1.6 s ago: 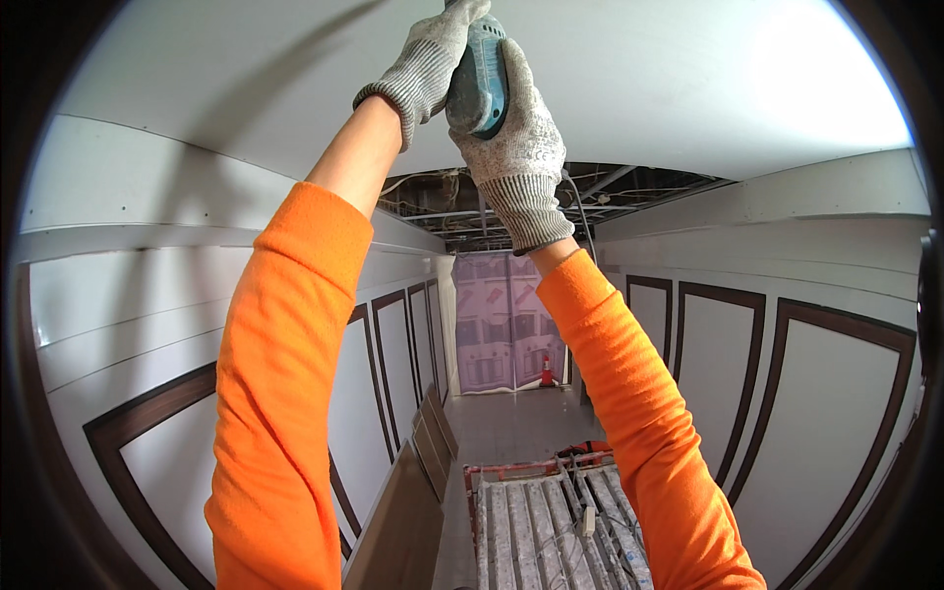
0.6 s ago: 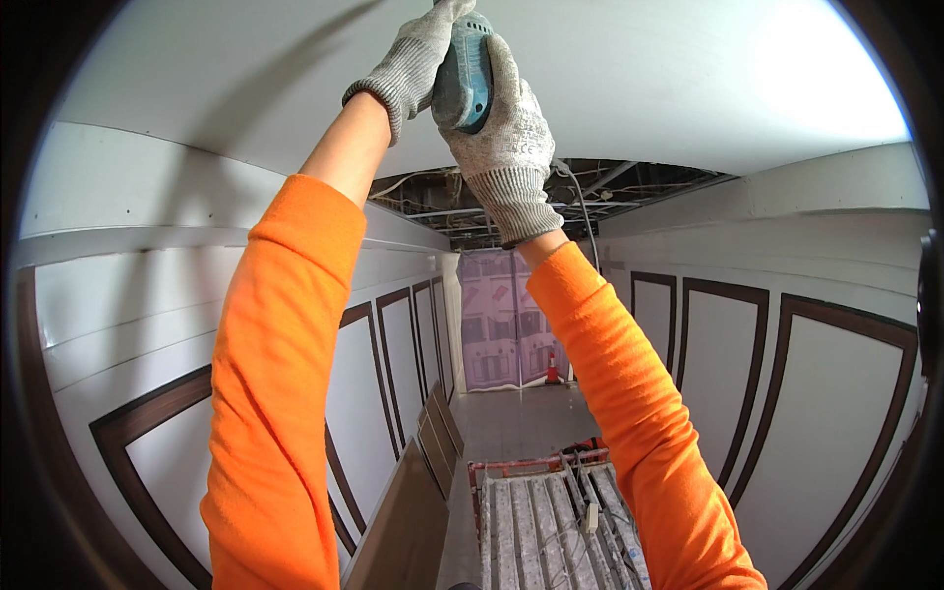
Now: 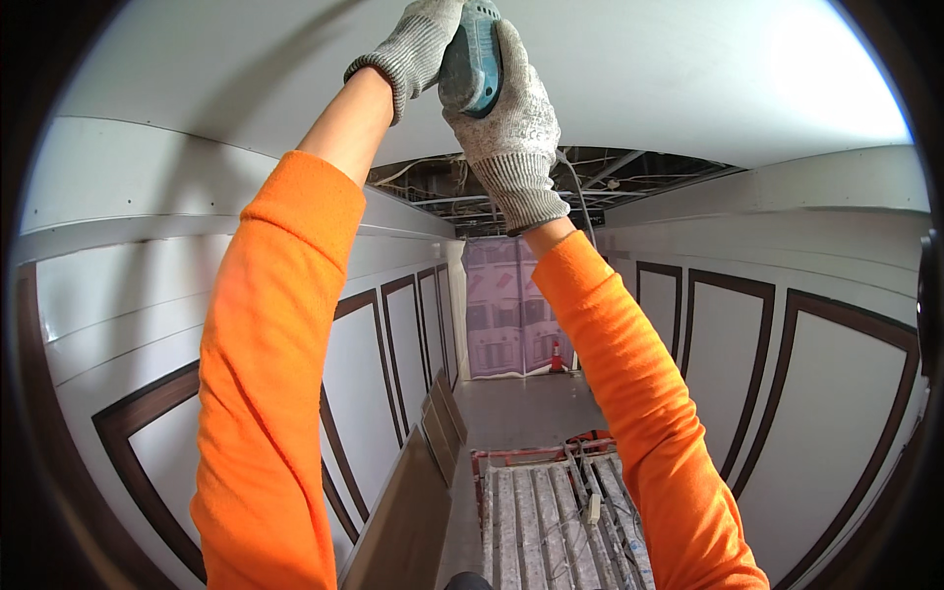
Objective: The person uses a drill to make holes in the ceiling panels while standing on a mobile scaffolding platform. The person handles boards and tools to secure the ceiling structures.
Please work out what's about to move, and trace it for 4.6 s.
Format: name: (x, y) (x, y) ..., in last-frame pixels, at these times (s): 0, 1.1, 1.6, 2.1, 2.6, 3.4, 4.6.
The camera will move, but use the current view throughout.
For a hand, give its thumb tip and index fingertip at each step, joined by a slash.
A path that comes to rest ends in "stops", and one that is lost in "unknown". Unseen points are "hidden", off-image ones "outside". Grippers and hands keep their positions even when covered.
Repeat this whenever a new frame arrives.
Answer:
teal corded drill: (472, 59) (481, 58) (486, 61) (484, 63) (481, 96) outside outside
left hand: outside outside outside outside outside/(468, 8) (451, 571)/(467, 571) outside
right hand: (450, 108)/(508, 31) (488, 92)/(519, 7) (500, 93)/(523, 8) (501, 90)/(521, 5) (492, 154)/(522, 60) outside/(510, 581) outside

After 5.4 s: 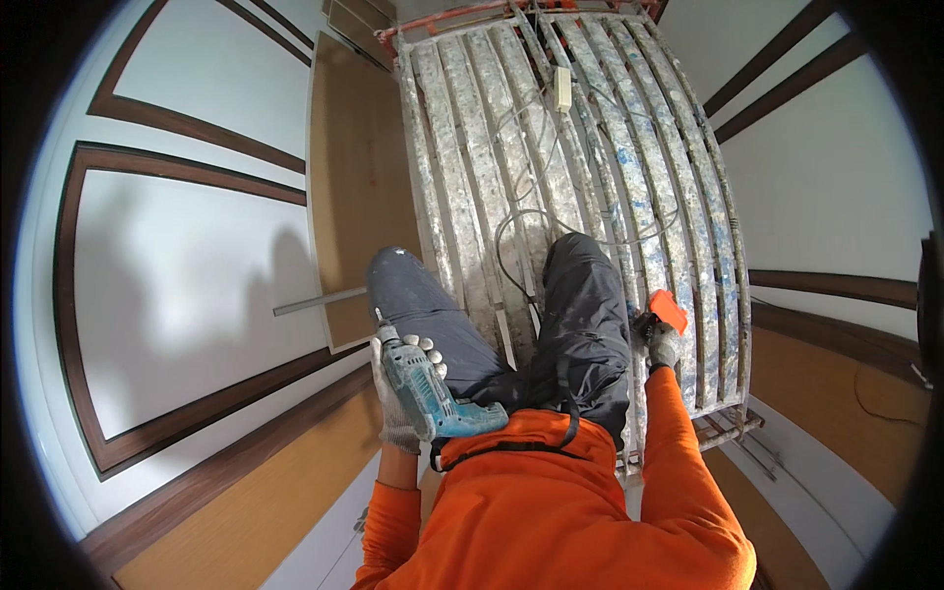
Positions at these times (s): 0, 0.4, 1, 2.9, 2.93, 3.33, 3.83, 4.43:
teal corded drill: (422, 388) (428, 383) (482, 393) (246, 480) (245, 482) (258, 458) (290, 411) (256, 325)
small dark screw: hidden hidden (478, 255) (149, 446) (147, 449) (158, 430) (149, 352) (175, 178)
left hand: (373, 339)/(411, 344) (382, 329)/(427, 337) (455, 327)/(507, 351) (186, 475)/(212, 457) (186, 476)/(211, 460) (202, 459)/(224, 441) (244, 399)/(286, 374) (200, 285)/(265, 254)
right hand: (655, 325)/(657, 326) (662, 297)/(660, 303) (492, 241)/(491, 221) (541, 234)/(539, 232) (547, 206)/(545, 207) outside (457, 243)/(463, 218) (497, 242)/(506, 202)

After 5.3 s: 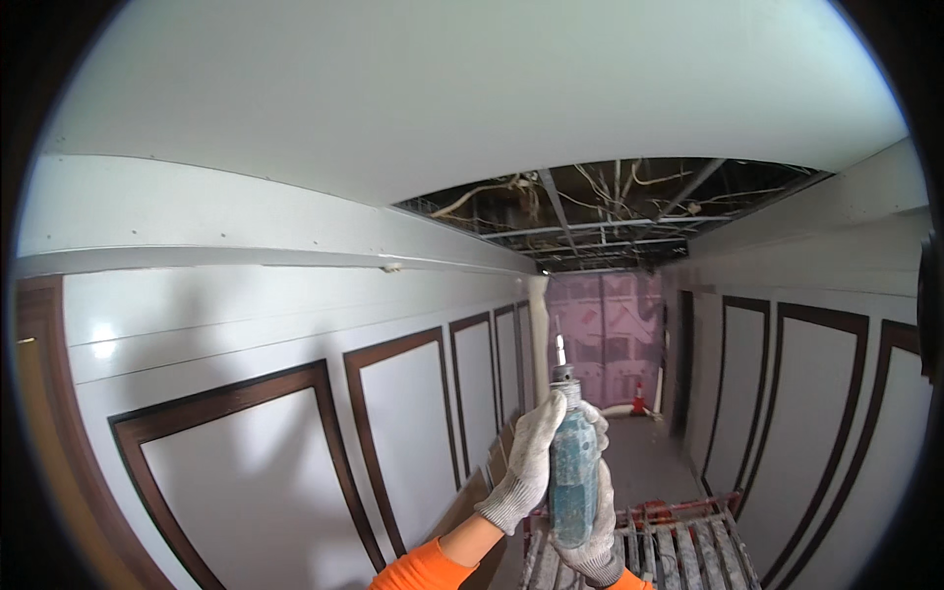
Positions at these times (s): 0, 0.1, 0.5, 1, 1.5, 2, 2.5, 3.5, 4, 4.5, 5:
teal corded drill: (572, 466) (582, 442) (612, 401) (611, 364) (608, 303) (563, 206) (523, 157) (517, 153) (517, 149) stops
small dark screw: (559, 327) (568, 301) (592, 264) (593, 235) (570, 174) (508, 79) (466, 53) (471, 65) (472, 63) hidden hidden
left hand: (554, 394)/(589, 419) (560, 367)/(593, 394) (357, 28)/outside (397, 2)/outside (422, 12)/outside (425, 25)/outside (459, 69)/(449, 21) (470, 85)/(490, 100) (491, 85)/(500, 93) (515, 111)/(506, 107) (515, 104)/(496, 108)
right hand: (529, 522)/(584, 457) (541, 483)/(591, 433) (591, 435)/(629, 391) (592, 398)/(633, 356) (599, 346)/(635, 300) (562, 258)/(595, 197) (530, 213)/(552, 146) (523, 205)/(545, 146) (506, 197)/(542, 141) (508, 193)/(535, 136) (502, 195)/(531, 136)

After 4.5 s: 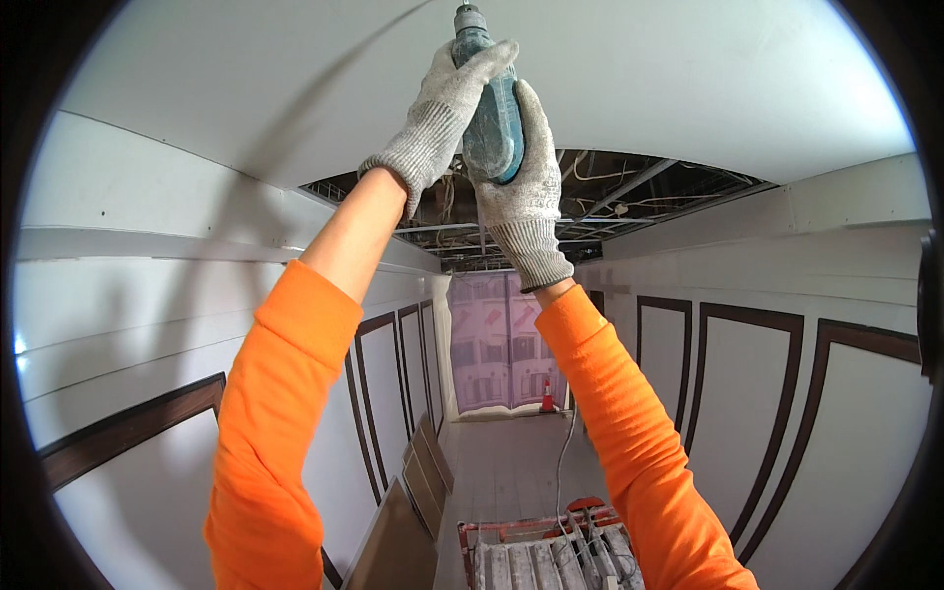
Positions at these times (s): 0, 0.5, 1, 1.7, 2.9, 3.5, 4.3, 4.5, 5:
teal corded drill: (491, 103) (486, 100) (484, 97) (476, 98) (472, 99) (474, 96) (472, 95) stops
left hand: (512, 51)/(485, 55) (511, 46)/(470, 57) (509, 41)/(472, 54) (501, 37)/(465, 52) (495, 22)/(473, 39) (495, 17)/(468, 39) (503, 11)/(483, 39) (490, 9)/(471, 38) (489, 5)/(485, 41)
right hand: (473, 159)/(527, 88) (465, 160)/(518, 89) (470, 152)/(519, 76) (463, 150)/(517, 71) (457, 147)/(512, 69) (463, 146)/(511, 71) (460, 138)/(512, 63) (459, 136)/(508, 62) (468, 137)/(510, 52)

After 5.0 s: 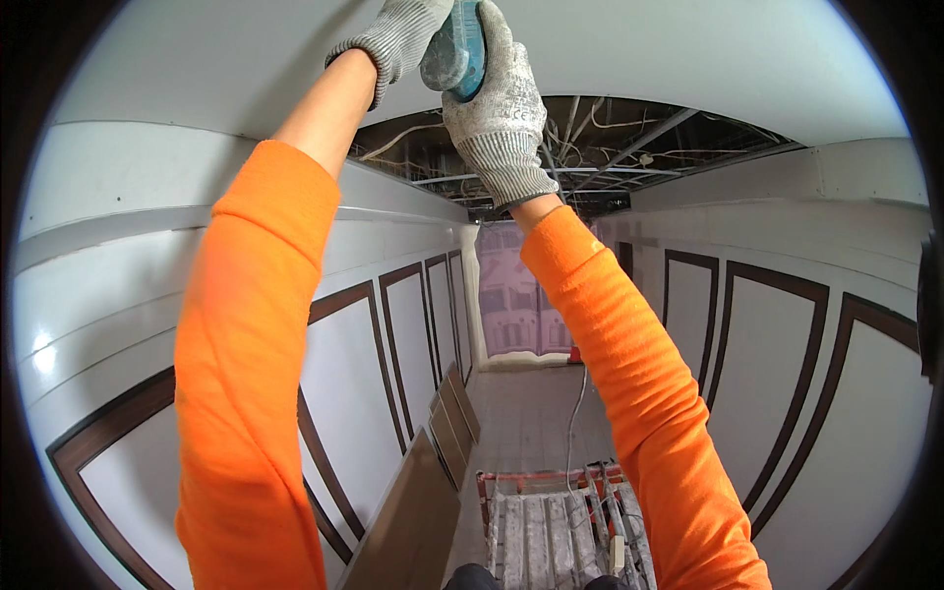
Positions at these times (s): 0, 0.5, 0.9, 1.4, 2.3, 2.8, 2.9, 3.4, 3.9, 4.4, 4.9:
teal corded drill: (454, 44) (454, 41) (475, 262) outside outside outside outside outside outside stops
left hand: outside outside (427, 173)/(466, 173) (462, 576)/(473, 582) (457, 573)/(469, 580) (449, 582)/(459, 589) (447, 585)/outside outside outside stops
right hand: (462, 86)/(494, 1) (461, 84)/outside (482, 319)/(516, 219) outside unknown

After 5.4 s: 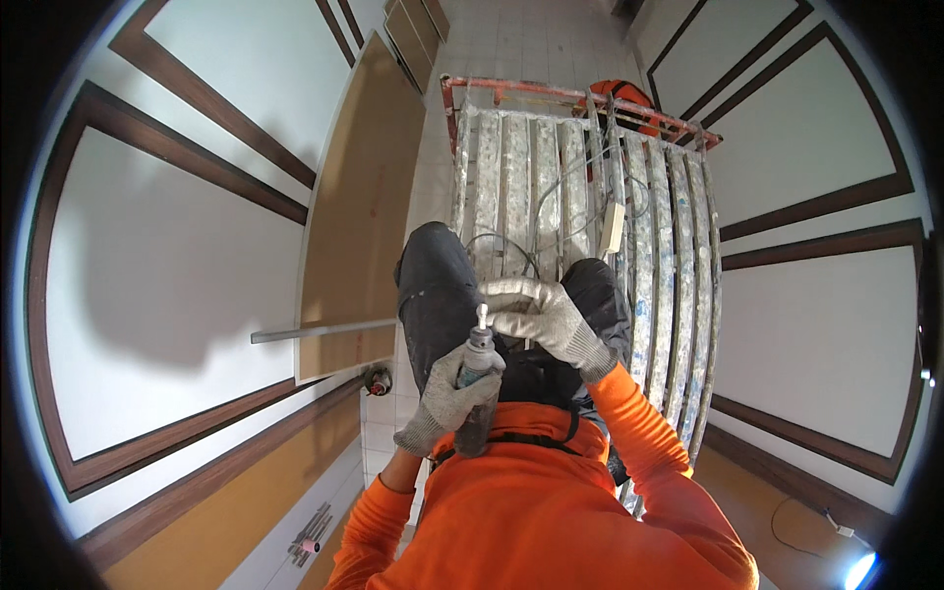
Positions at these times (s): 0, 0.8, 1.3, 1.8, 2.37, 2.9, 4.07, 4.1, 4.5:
teal corded drill: (476, 389) (401, 413) (361, 337) (385, 242) (339, 185) (245, 223) (318, 151) (347, 124) outside
cream power strip: (612, 229) (612, 229) (612, 229) (612, 229) (612, 229) (611, 222) (684, 235) (684, 240) hidden
small dark screw: (437, 312) (351, 329) (316, 248) (269, 61) hidden hidden hidden hidden hidden
left hand: (497, 380)/(498, 367) (393, 405)/(410, 387) (362, 327)/(368, 291) (335, 204)/(360, 172) (239, 86)/(292, 54) (111, 205)/(173, 124) (203, 140)/(255, 35) (264, 126)/(311, 26) outside
right hand: (496, 322)/(484, 296) (562, 280)/(570, 269) (596, 322)/(598, 320) (576, 324)/(581, 328) (567, 286)/(571, 293) (611, 251)/(610, 256) (697, 227)/(691, 234) (696, 233)/(690, 242) (666, 201)/(687, 188)

